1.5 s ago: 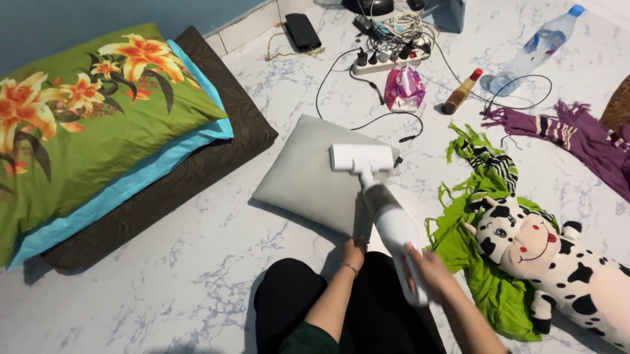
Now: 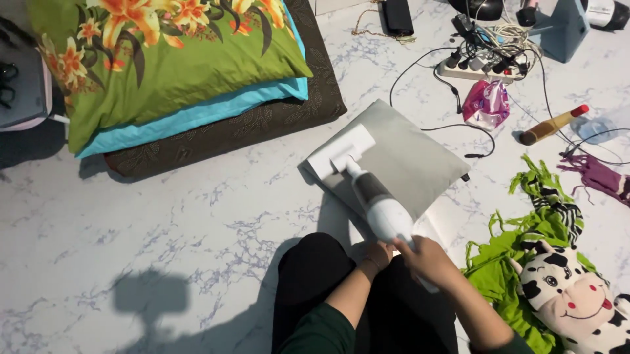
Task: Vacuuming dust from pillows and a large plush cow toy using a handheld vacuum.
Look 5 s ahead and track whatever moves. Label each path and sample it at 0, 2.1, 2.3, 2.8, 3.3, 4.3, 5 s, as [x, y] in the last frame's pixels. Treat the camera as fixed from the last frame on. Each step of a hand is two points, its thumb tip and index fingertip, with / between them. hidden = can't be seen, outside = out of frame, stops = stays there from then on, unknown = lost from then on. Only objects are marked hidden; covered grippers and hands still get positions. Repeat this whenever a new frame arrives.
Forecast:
small gray pillow with printed front: [392, 165] [406, 178] [404, 169] [406, 174] [405, 165] [406, 180] [395, 176]
white handheld vacuum: [380, 205] hidden [434, 253] [421, 165] [432, 249] [393, 194] [448, 227]
left hand: [397, 240]/[391, 243] [357, 202]/[339, 202] [364, 211]/[354, 217] [386, 228]/[377, 228] [385, 220]/[384, 223] [399, 253]/[397, 246] [393, 220]/[386, 227]

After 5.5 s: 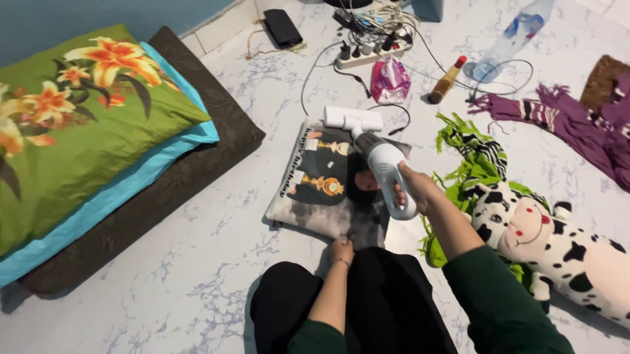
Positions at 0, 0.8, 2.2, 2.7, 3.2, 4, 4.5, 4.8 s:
small gray pillow with printed front: [335, 182] [343, 189] [143, 134] [2, 82] outside hidden hidden hidden
white handheld vacuum: [379, 153] [343, 171] hidden hidden [418, 199] [430, 219] stops
long plush cow toy: [583, 265] [583, 265] [583, 265] [583, 265] [583, 265] [583, 265] outside outside
left hand: [352, 235]/[351, 241] [347, 226]/[342, 229] [124, 214]/[59, 199] [47, 119]/[43, 109] [70, 128]/[20, 83] [370, 257]/[364, 239] [438, 244]/[435, 228] [408, 228]/[403, 217]
right hand: [401, 165]/[395, 185] [363, 191]/[374, 215] unknown

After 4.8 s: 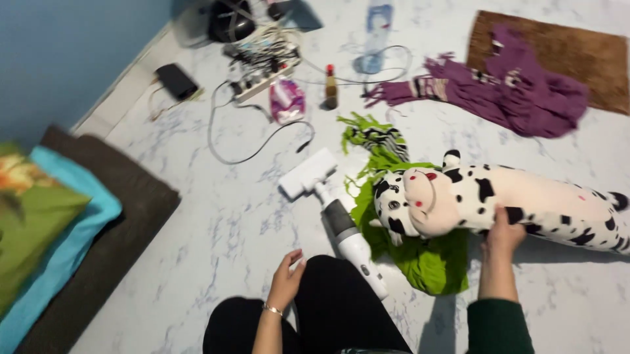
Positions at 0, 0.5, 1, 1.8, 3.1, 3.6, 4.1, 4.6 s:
white handheld vacuum: [345, 231] [345, 231] [345, 231] [337, 258] [199, 151] [361, 304] [281, 289] [278, 283]
long plush cow toy: [512, 204] [196, 225] [147, 244] [151, 270] [70, 284] [62, 302] [61, 313] [89, 279]
left hand: [307, 261]/[304, 250] [226, 342]/[233, 309] [259, 283]/[248, 285] [256, 284]/[251, 283] [274, 287]/[272, 289] [268, 287]/[269, 284] [275, 287]/[270, 286] [273, 288]/[266, 289]
right hand: [496, 205]/[502, 202] [302, 211]/[308, 212] [341, 244]/[357, 236] [372, 299]/[373, 312] [204, 152]/[215, 169] [412, 336]/[417, 331] [312, 332]/[325, 343] [308, 314]/[317, 335]

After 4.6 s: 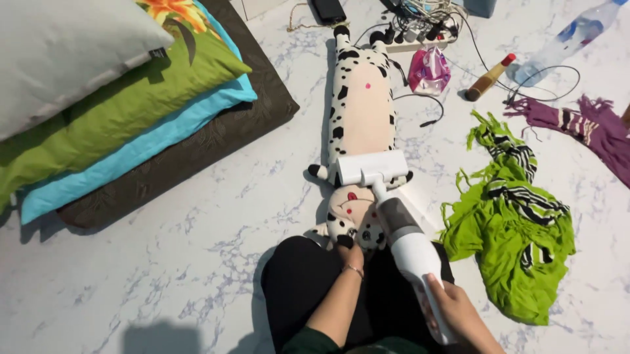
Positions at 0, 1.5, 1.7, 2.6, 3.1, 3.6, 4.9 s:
white handheld vacuum: [404, 231] [391, 145] [380, 99] [400, 202] [384, 88] [449, 141] [354, 170]
long plush cow toy: [362, 138] [360, 139] [362, 136] [352, 139] [356, 139] [368, 138] [332, 146]
left hand: [355, 234]/[344, 231] [368, 239]/[364, 229] [371, 236]/[370, 229] [348, 234]/[352, 227] [349, 238]/[350, 232] [369, 260]/[369, 234] [352, 233]/[349, 233]
right hand: [426, 271]/[423, 293] [399, 176]/[409, 200] [377, 116]/[390, 136] [428, 245]/[428, 267] [395, 102]/[385, 125] [475, 178]/[459, 200] [364, 199]/[373, 221]

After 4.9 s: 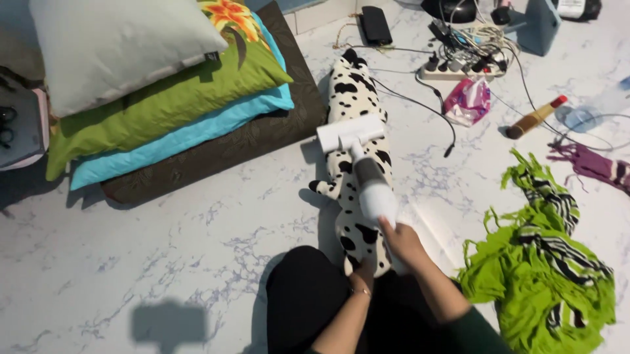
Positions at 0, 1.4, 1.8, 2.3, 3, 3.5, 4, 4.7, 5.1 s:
white handheld vacuum: [373, 187] [385, 233] [371, 128] [423, 242] [403, 143] [398, 95] [433, 242] [445, 316] [393, 212]
long plush cow toy: [356, 162] [353, 157] [353, 161] [371, 165] [365, 168] [366, 171] [372, 162] stops
left hand: [363, 250]/[360, 250] [363, 252]/[361, 255] [362, 250]/[359, 249] [373, 260]/[375, 258] [367, 263]/[366, 260] [365, 269]/[363, 267] [373, 259]/[365, 255] [375, 267]/[370, 269] [376, 266]/[370, 258]
right hand: [379, 217]/[385, 241] [410, 267]/[407, 294] [380, 144]/[373, 165] [458, 290]/[450, 314] [418, 165]/[407, 183] [405, 107]/[396, 124] [462, 288]/[457, 317] outside [416, 244]/[415, 272]

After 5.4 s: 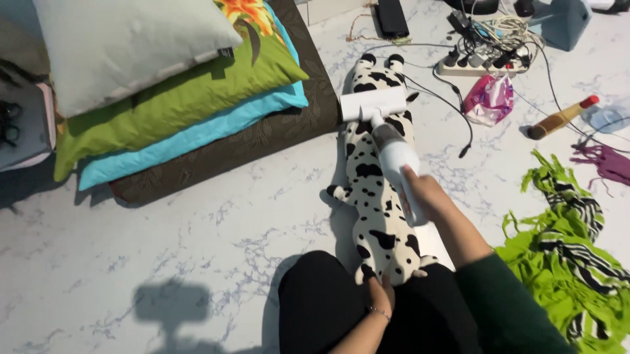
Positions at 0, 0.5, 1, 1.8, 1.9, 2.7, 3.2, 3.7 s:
white handheld vacuum: [394, 148] [376, 98] [489, 211] [490, 298] [491, 302] [471, 239] hidden hidden
long plush cow toy: [379, 167] [377, 172] [383, 157] [331, 299] [324, 290] [334, 273] [192, 20] outside
left hand: [387, 270]/[377, 260] [383, 272]/[375, 275] [381, 249]/[381, 247] outside outside [313, 333]/[302, 327] [81, 134]/[95, 128] [163, 18]/[139, 2]
right hand: [405, 166]/[402, 193] [386, 109]/[381, 130] [491, 258]/[484, 278] [497, 347]/[477, 335] [493, 351]/[472, 340] [396, 221]/[384, 221] [326, 13]/[305, 4] outside

